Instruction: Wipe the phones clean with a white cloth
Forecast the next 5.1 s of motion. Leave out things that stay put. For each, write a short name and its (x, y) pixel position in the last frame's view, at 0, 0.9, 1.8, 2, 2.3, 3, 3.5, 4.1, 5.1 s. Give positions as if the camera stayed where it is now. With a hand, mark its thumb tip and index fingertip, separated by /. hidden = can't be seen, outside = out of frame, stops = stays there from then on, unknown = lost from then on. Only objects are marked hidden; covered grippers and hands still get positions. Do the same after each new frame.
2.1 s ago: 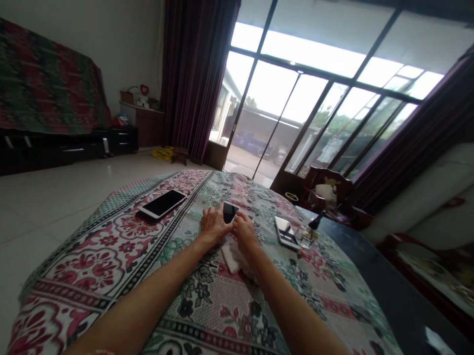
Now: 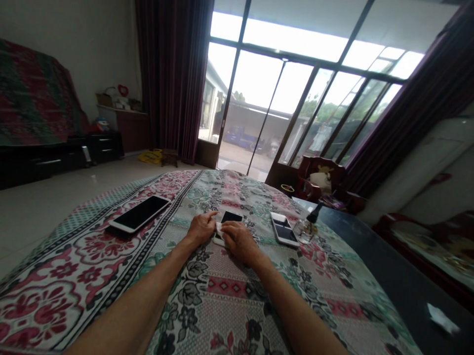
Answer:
white cloth: (221, 232) (221, 237) (231, 212) (231, 212) (226, 215) (224, 224) (225, 213) (222, 238) (221, 236)
left hand: (213, 220)/(218, 213) (212, 219)/(217, 210) (219, 245)/(223, 225) (222, 246)/(225, 228) (223, 245)/(225, 230) (221, 245)/(223, 229) (223, 246)/(222, 230) stops
right hand: (224, 235)/(217, 234) (229, 244)/(219, 243) (234, 216)/(227, 214) (234, 213)/(227, 212) (232, 220)/(225, 219) (231, 227)/(222, 227) (232, 218)/(222, 216) (231, 240)/(219, 240) (230, 238)/(219, 238)

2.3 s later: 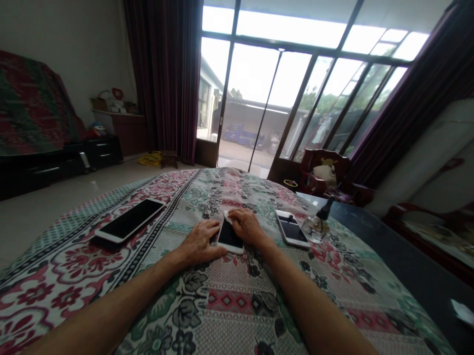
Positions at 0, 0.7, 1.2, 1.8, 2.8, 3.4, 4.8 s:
white cloth: (227, 216) (225, 226) (226, 213) (223, 242) (223, 239) (243, 210) (226, 241)
right hand: (234, 221)/(226, 220) (233, 229)/(223, 230) (233, 218)/(223, 217) (234, 244)/(220, 245) (232, 242)/(220, 242) (249, 216)/(241, 210) (234, 250)/(220, 244)

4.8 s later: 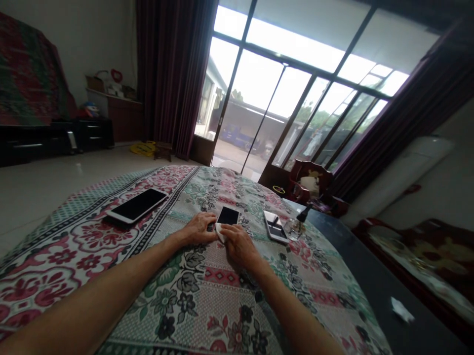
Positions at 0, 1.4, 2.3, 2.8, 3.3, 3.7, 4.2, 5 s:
white cloth: (220, 232) (216, 226) (221, 226) (226, 219) (226, 207) (221, 220) (220, 224) hidden
left hand: (217, 235)/(219, 227) (216, 234)/(216, 217) (218, 236)/(220, 222) stops
right hand: (227, 238)/(216, 233) (222, 230)/(214, 230) (227, 233)/(220, 230) (230, 224)/(225, 223) (231, 211)/(223, 209) (227, 224)/(219, 223) (226, 226)/(218, 227) (238, 214)/(229, 209)

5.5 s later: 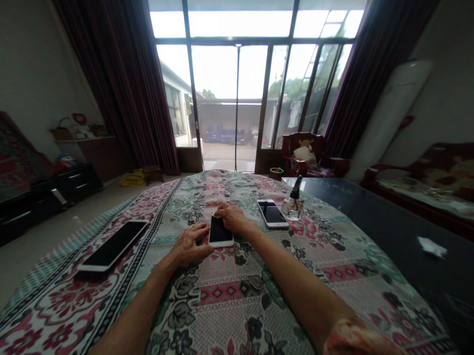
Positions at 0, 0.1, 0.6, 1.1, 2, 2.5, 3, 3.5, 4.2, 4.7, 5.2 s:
white cloth: hidden hidden hidden hidden (212, 230) (226, 212) (216, 218) (223, 215) (216, 228) (210, 239) (227, 212)
left hand: (210, 247)/(212, 228) (211, 248)/(212, 228) (211, 247)/(212, 227) (211, 248)/(211, 227) (204, 237)/(207, 230) (215, 242)/(209, 232) (217, 245)/(209, 228) (212, 249)/(209, 229) (210, 242)/(210, 228) stops
right hand: (223, 217)/(214, 218) (227, 215)/(218, 213) (219, 226)/(210, 229) unknown

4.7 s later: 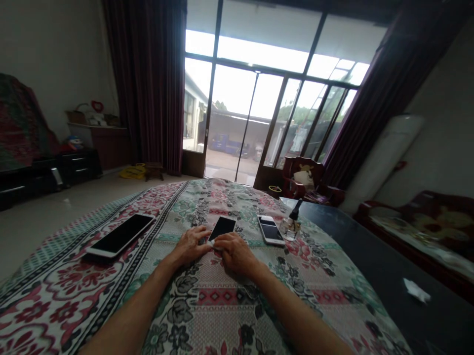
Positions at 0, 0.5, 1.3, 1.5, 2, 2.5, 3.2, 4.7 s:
white cloth: (212, 244) (229, 221) (218, 229) (218, 235) (213, 244) (212, 244) hidden (210, 245)
right hand: (222, 251)/(211, 250) (234, 227)/(224, 225) (223, 235)/(213, 233) (223, 241)/(212, 237) (217, 250)/(210, 244) (218, 248)/(210, 245) (226, 221)/(219, 219) (214, 247)/(208, 250)

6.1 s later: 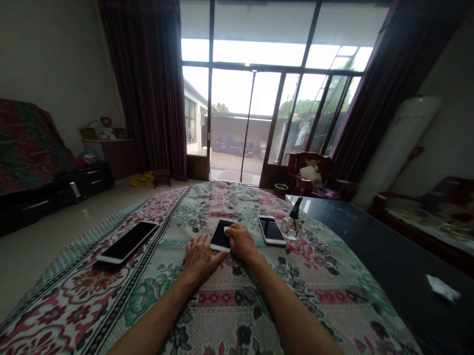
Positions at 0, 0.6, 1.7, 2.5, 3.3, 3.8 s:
white cloth: (227, 231) (232, 228) (225, 240) (221, 222) (215, 248) (231, 225)
left hand: (224, 251)/(214, 239) (217, 252)/(215, 241) (213, 247)/(219, 242) stops
right hand: (232, 236)/(224, 234) (236, 233)/(228, 230) (234, 247)/(222, 246) (227, 226)/(218, 226) (224, 252)/(215, 255) (238, 230)/(229, 227)

